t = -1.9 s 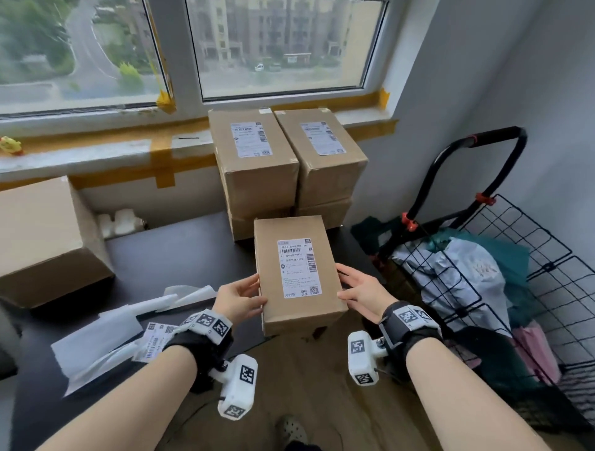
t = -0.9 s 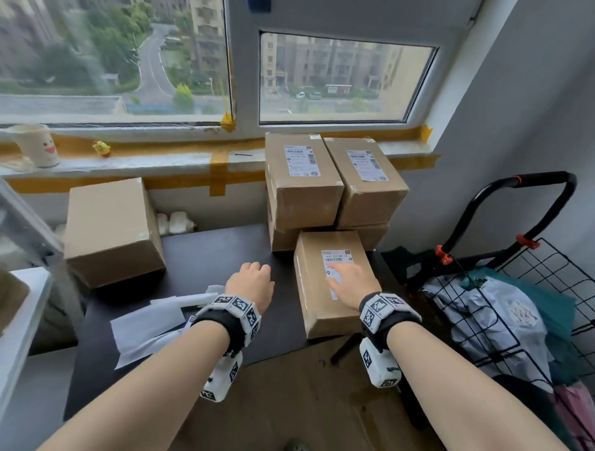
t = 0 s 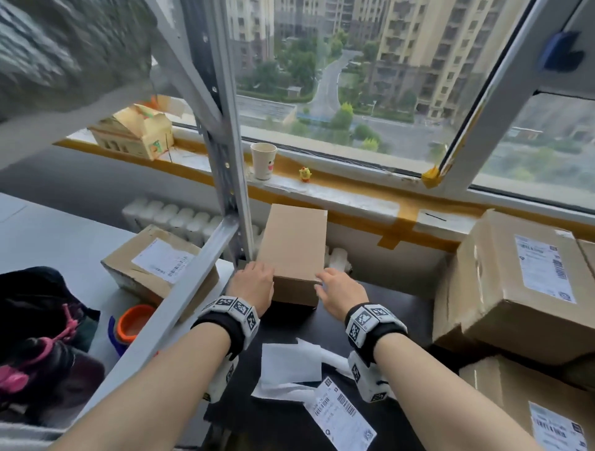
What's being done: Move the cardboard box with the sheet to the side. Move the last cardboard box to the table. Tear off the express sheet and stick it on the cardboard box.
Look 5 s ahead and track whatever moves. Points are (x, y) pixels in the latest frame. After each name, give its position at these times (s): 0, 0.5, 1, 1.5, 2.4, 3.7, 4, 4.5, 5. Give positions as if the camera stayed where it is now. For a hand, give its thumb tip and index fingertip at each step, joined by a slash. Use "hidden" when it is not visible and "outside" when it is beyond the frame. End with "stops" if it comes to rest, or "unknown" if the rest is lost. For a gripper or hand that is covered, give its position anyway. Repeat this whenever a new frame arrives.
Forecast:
brown cardboard box: (293, 251) (292, 250) (353, 270) (371, 276) stops
printed express label: (339, 417) (339, 417) (339, 417) (339, 417) (339, 415) (374, 319) (378, 308) (367, 320) (379, 326)
left hand: (271, 278)/(269, 272) (271, 264)/(270, 261) (329, 292)/(327, 282) (333, 312)/(338, 295) (311, 443)/(326, 414) (390, 337)/(383, 307) (381, 318)/(381, 302) (375, 308)/(376, 315) (340, 318)/(349, 322)
right hand: (317, 281)/(315, 272) (310, 270)/(324, 248) (379, 299)/(384, 274) (390, 312)/(395, 288) outside/(346, 421) (387, 323)/(386, 333) (380, 316)/(378, 324) (373, 320)/(371, 309) (403, 325)/(402, 329)

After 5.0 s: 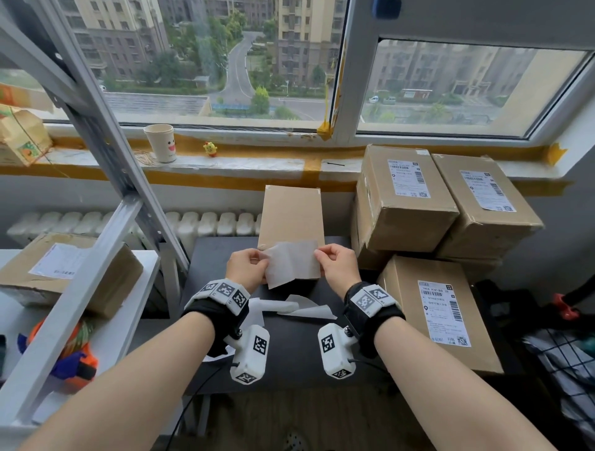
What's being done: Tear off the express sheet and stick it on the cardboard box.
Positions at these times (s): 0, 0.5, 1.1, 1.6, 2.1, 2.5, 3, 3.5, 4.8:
printed express label: (297, 259) (317, 253) (326, 241) (314, 248) (281, 247) (279, 240) (293, 213) (294, 215) (292, 220)
white label backing paper: (278, 265) (269, 271) (267, 309) (269, 315) stops
left hand: (262, 263)/(269, 263) (240, 278)/(246, 276) (242, 310)/(247, 309) (242, 294)/(246, 297) (266, 227)/(269, 240) (269, 244)/(267, 242) (278, 218)/(276, 217) (282, 220)/(279, 218) (279, 222)/(272, 219)
right hand: (315, 252)/(313, 254) (343, 241)/(340, 242) (353, 233)/(350, 234) (336, 239)/(333, 240) (290, 247)/(289, 245) (277, 265)/(276, 263) (306, 217)/(310, 224) stops

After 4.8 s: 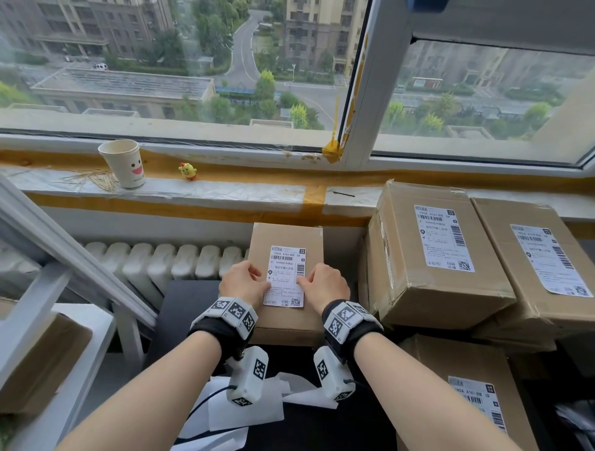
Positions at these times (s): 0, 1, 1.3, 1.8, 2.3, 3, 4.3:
brown cardboard box: (285, 282) (285, 282) (285, 282) (285, 282) (285, 282) (285, 282) (324, 291)
printed express label: (285, 276) (284, 275) (284, 275) (284, 275) (284, 275) (284, 275) (328, 285)
left hand: (268, 280)/(260, 275) (257, 295)/(246, 288) (256, 294)/(246, 288) (256, 294)/(243, 287) (257, 295)/(245, 289) (260, 298)/(248, 289) (287, 331)/(288, 304)
right hand: (300, 272)/(310, 276) (291, 271)/(300, 250) (268, 300)/(269, 275) (287, 327)/(285, 298) (292, 291)/(297, 269) (268, 306)/(263, 280) (364, 328)/(367, 308)

